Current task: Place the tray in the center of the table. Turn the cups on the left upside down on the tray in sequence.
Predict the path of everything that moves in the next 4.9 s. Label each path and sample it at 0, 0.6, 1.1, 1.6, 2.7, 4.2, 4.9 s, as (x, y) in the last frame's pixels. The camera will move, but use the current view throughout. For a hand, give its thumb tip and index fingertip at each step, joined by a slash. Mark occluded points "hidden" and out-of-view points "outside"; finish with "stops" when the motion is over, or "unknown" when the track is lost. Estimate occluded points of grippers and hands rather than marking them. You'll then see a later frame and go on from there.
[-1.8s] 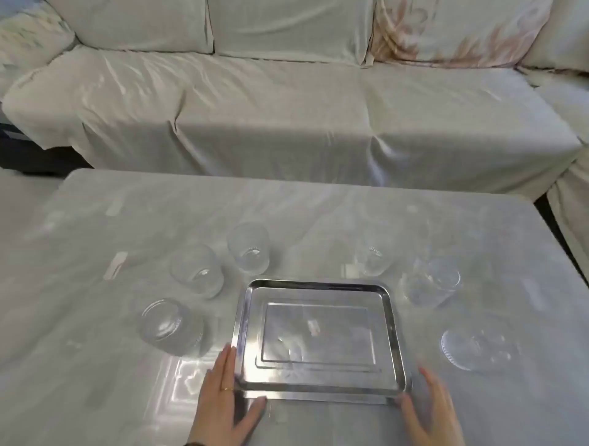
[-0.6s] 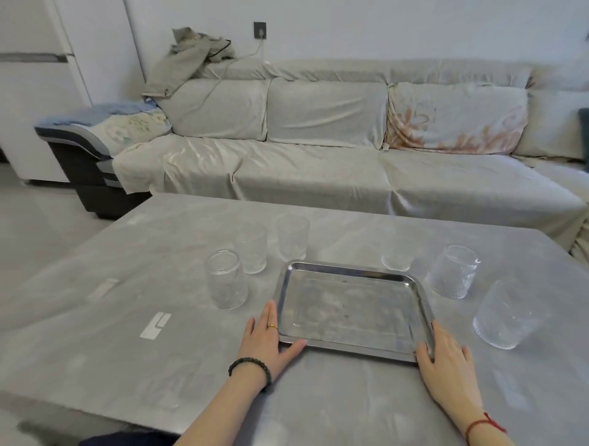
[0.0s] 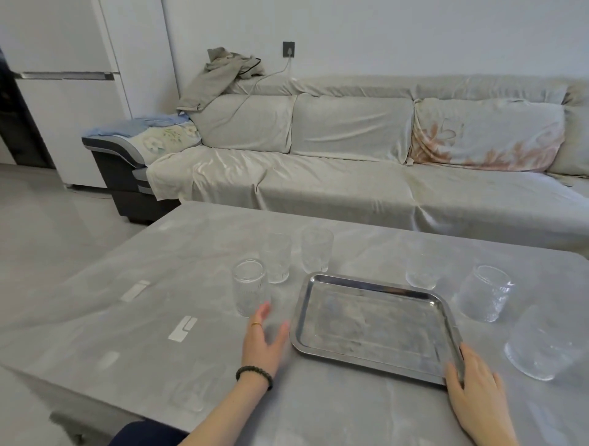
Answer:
ribbed clear glass cup: (250, 287) (253, 286) (330, 278) stops
ribbed clear glass cup: (276, 258) (276, 258) (276, 258) (276, 258) (272, 258) (387, 293) (379, 289)
left hand: (288, 322)/(269, 301) (271, 289)/(247, 266) (324, 293)/(304, 264) (333, 296)/(320, 270) (289, 258)/(259, 246) (395, 308)/(373, 279) (380, 315)/(358, 288)
right hand: (448, 368)/(460, 348) (276, 312)/(288, 273) (308, 292)/(334, 262) (319, 295)/(340, 265) (305, 312)/(307, 293) (372, 303)/(398, 279) (367, 312)/(392, 285)

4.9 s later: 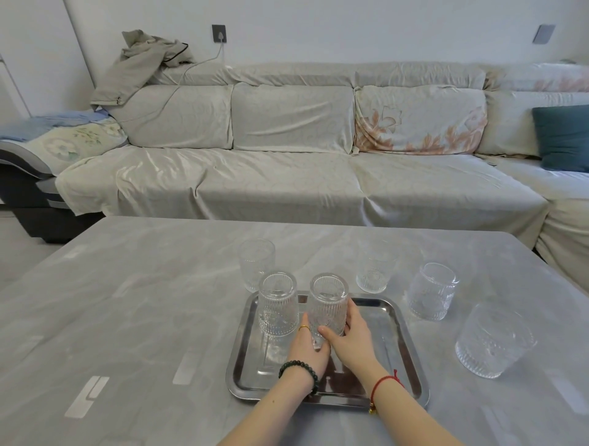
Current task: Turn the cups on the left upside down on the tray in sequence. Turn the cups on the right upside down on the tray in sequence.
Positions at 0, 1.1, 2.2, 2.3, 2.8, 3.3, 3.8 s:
ribbed clear glass cup: (257, 264) (259, 258) (390, 336) (392, 330) (375, 308) stops
left hand: (330, 334)/(305, 305) (277, 264)/(248, 238) (368, 346)/(351, 332) (385, 359)/(361, 326) (382, 348)/(354, 309) (377, 332)/(355, 302) (372, 237)/(358, 235)
right hand: (317, 331)/(341, 295) (310, 375)/(308, 348) (368, 351)/(404, 308) (371, 344)/(404, 303) (358, 317)/(385, 279) (364, 312)/(389, 280) (380, 267)/(401, 251)

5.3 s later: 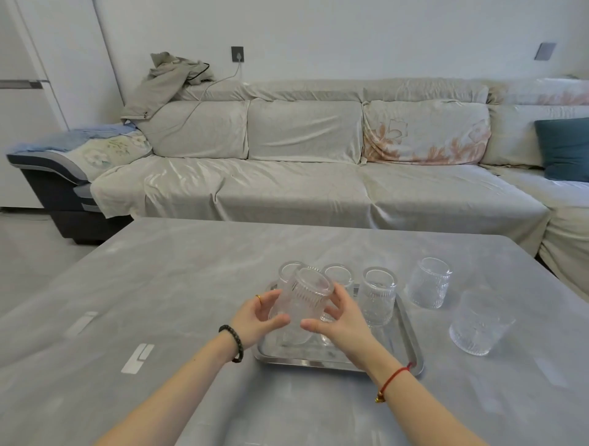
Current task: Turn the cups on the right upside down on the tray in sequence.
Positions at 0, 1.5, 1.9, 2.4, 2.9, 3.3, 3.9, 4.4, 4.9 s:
ribbed clear glass cup: (303, 302) (286, 322) stops
ribbed clear glass cup: (480, 324) (480, 324) (484, 317) (451, 324) (359, 316) (338, 323) stops
left hand: (298, 318)/(293, 297) (371, 348)/(383, 341) (496, 339)/(460, 308) (476, 318)/(458, 320) (342, 318)/(358, 357) (350, 347)/(324, 309) (356, 367)/(320, 318) (420, 346)/(404, 316) (431, 289)/(415, 259)
right hand: (299, 326)/(312, 280) (457, 320)/(468, 310) (465, 335)/(507, 310) (432, 348)/(455, 299) (347, 329)/(371, 290) (324, 334)/(336, 290) (336, 351)/(355, 315) (430, 315)/(432, 296) (421, 285)/(442, 263)

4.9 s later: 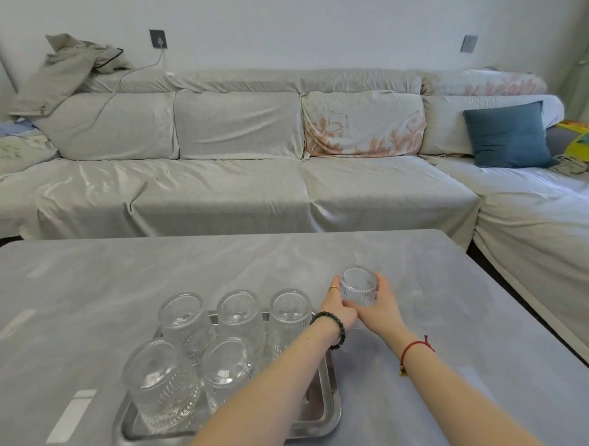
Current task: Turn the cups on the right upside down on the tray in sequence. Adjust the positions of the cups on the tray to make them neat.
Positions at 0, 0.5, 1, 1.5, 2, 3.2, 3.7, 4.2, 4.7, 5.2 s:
ribbed clear glass cup: (289, 318) (289, 318) (289, 318) (289, 318) (289, 318) (286, 318) (279, 318) (272, 323) stops
ribbed clear glass cup: (358, 289) (340, 330) (293, 378) (293, 382) (289, 382) stops
left hand: (351, 309)/(336, 272) (329, 370)/(313, 304) (281, 428)/(263, 355) (271, 434)/(260, 369) (155, 311)/(144, 277) (151, 355)/(149, 320) (133, 441)/(160, 356) (145, 414)/(159, 334) (168, 402)/(160, 335) (171, 389)/(158, 332)
right hand: (342, 304)/(367, 273) (319, 344)/(351, 303) (269, 393)/(303, 343) (271, 394)/(305, 342) (248, 324)/(267, 279) (277, 321)/(291, 283) (266, 326)/(284, 287) (201, 409)/(224, 337) (208, 390)/(237, 326) (276, 403)/(314, 336)

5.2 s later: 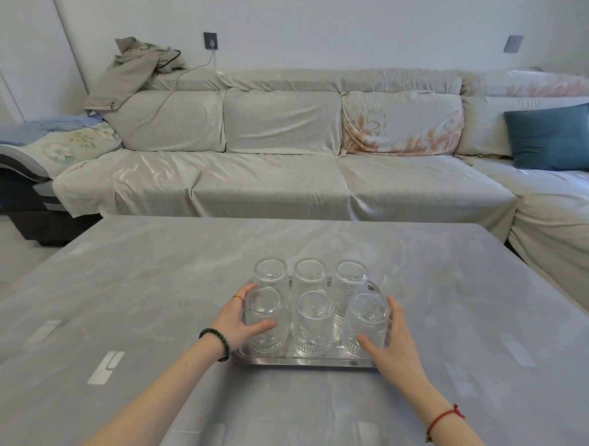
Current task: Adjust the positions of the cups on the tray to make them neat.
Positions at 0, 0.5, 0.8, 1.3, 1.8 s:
right hand: (355, 338)/(384, 292) (331, 348)/(332, 315) (300, 371)/(326, 328) (355, 332)/(388, 298) (346, 334)/(380, 297)

